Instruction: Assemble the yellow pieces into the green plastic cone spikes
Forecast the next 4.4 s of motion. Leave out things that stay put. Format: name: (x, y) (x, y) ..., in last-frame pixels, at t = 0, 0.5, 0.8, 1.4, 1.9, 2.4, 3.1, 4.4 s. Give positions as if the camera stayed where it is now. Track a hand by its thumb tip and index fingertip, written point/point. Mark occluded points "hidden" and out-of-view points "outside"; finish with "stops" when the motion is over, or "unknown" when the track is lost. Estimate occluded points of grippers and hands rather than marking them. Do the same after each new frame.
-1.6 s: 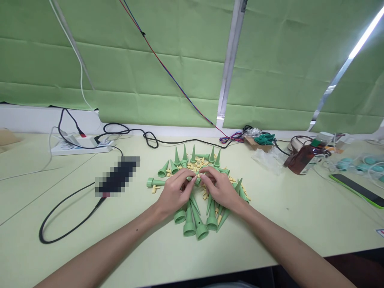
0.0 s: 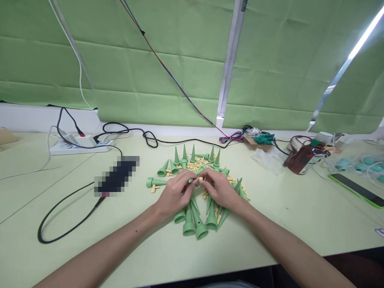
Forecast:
right hand: (201, 180)/(199, 181) (199, 181)/(200, 184) (199, 184)/(198, 179) (199, 181)/(201, 186) (200, 183)/(199, 180) (200, 183)/(201, 185) (199, 183)/(199, 184) (200, 184)/(202, 188)

